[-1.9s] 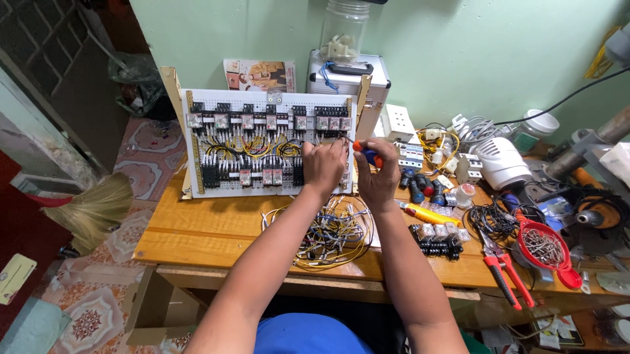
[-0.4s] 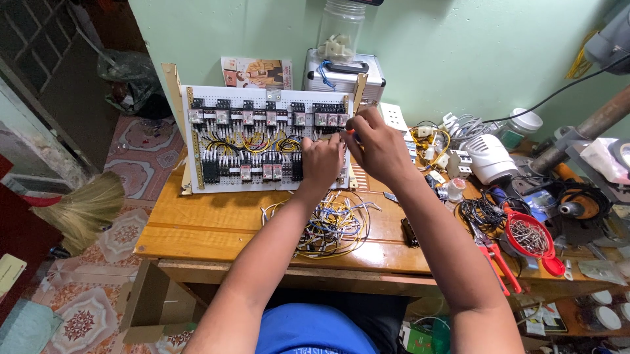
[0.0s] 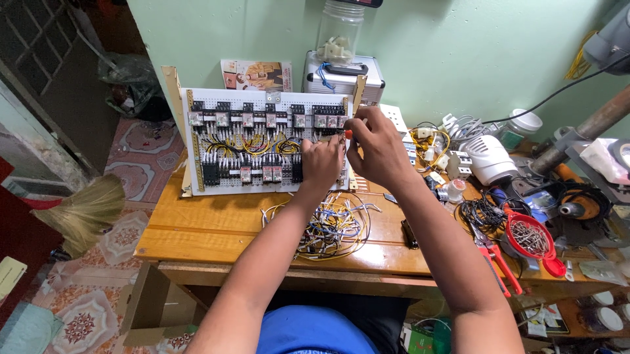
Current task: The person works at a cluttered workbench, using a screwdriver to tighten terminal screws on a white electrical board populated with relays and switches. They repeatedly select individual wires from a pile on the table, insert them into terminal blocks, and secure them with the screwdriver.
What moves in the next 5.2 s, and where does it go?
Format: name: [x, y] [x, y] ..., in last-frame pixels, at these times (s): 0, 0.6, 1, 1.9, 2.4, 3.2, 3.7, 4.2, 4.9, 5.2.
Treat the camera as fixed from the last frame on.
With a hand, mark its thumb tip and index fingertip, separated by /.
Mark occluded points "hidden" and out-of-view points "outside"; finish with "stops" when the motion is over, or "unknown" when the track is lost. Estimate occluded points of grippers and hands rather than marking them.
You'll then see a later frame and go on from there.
orange and blue screwdriver: [349, 134] [363, 133] [361, 134] [349, 132] [344, 136] [356, 128] stops
left hand: [340, 147]/[339, 140] [342, 146]/[340, 142] [340, 142]/[335, 144] [334, 136]/[332, 144] [335, 137]/[332, 145] [345, 173]/[339, 180] [303, 221]/[300, 223] [305, 226]/[299, 228] stops
right hand: [352, 138]/[348, 129] [368, 137]/[362, 128] [365, 137]/[361, 129] [352, 129]/[347, 123] [344, 136]/[343, 130] [358, 133]/[359, 126] [357, 144]/[359, 131] [357, 139]/[357, 132] [359, 136]/[357, 122] [359, 136]/[361, 125]

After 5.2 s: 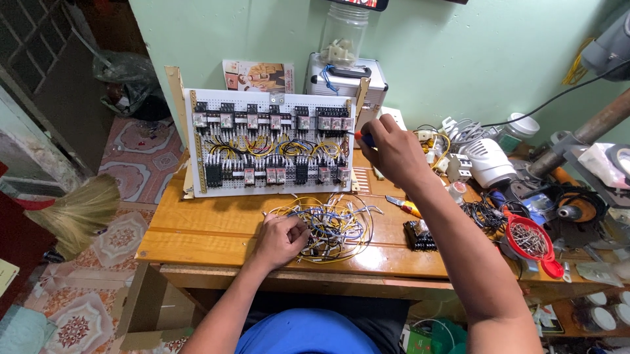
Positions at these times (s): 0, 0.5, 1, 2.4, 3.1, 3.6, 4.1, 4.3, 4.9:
right hand: [364, 141]/[366, 131] [361, 140]/[365, 131] [358, 145]/[359, 129] [358, 137]/[362, 117] [357, 140]/[362, 122] [357, 142]/[362, 126] [359, 143]/[360, 130] stops

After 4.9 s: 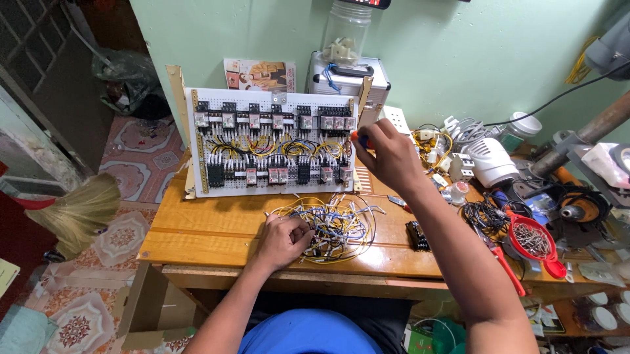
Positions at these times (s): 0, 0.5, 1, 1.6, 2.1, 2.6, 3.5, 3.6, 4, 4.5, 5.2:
orange and blue screwdriver: [357, 138] [370, 152] [371, 173] [364, 174] [363, 172] [365, 172] [371, 177] [371, 177] [370, 178] [368, 173] [366, 173]
left hand: [312, 233]/[306, 235] [314, 234]/[306, 236] [319, 212]/[316, 217] [346, 155]/[346, 145] [342, 155]/[344, 150] [344, 152]/[349, 147] [345, 146]/[343, 140] [346, 148]/[345, 141] [345, 148]/[348, 140] [339, 139]/[340, 135] [342, 151]/[331, 160]
right hand: [357, 143]/[360, 132] [372, 156]/[375, 150] [372, 179]/[377, 174] [361, 179]/[362, 175] [362, 177]/[362, 172] [361, 176]/[364, 174] [370, 179]/[373, 178] [370, 180]/[373, 180] [369, 182]/[373, 179] [376, 179]/[368, 168] [384, 187]/[379, 174]

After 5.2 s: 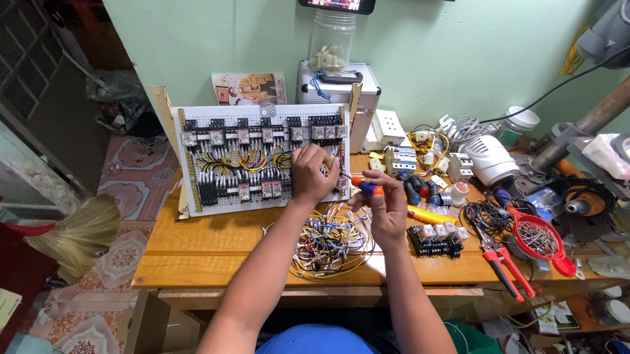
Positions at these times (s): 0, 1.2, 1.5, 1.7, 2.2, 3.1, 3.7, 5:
left hand: [336, 160]/[325, 170] [334, 162]/[330, 161] stops
right hand: [379, 196]/[374, 183] [376, 199]/[376, 186] [380, 199]/[372, 188] [378, 200]/[373, 187] [377, 198]/[375, 185] [362, 188]/[361, 176] [362, 195]/[361, 180] [359, 198]/[361, 189]

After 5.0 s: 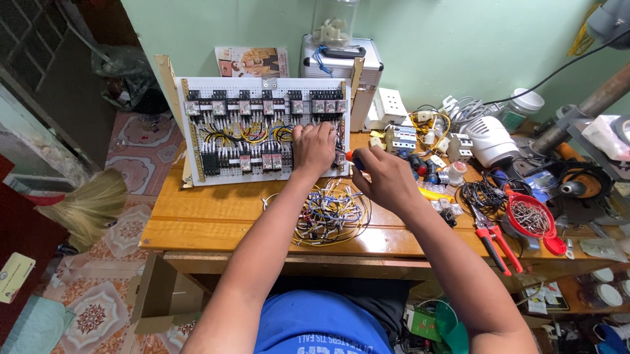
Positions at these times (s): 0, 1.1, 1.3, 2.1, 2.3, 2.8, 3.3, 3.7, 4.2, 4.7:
left hand: [336, 132]/[332, 133] [335, 130]/[331, 132] [333, 127]/[330, 130] [334, 128]/[328, 130] [334, 129]/[328, 130] [334, 129]/[328, 131] [336, 129]/[328, 132] [341, 131]/[327, 138] [330, 141]/[327, 139] [326, 145]/[327, 137]
right hand: [353, 168]/[356, 158] [342, 168]/[343, 163] [341, 165]/[344, 160] [351, 169]/[347, 162] [351, 167]/[351, 160] [350, 172]/[348, 164] [349, 161]/[348, 149] [350, 159]/[352, 140] [352, 164]/[350, 150] [351, 160]/[356, 155]

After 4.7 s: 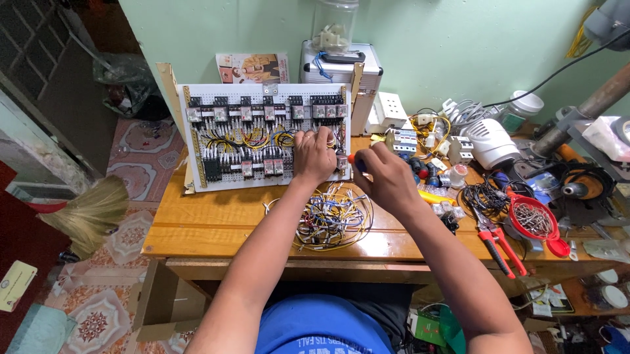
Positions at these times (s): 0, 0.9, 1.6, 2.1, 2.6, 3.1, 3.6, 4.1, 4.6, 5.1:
left hand: [328, 150]/[329, 142] [333, 146]/[335, 136] [334, 148]/[342, 138] [335, 148]/[341, 139] [340, 137]/[337, 135] [337, 132]/[333, 132] stops

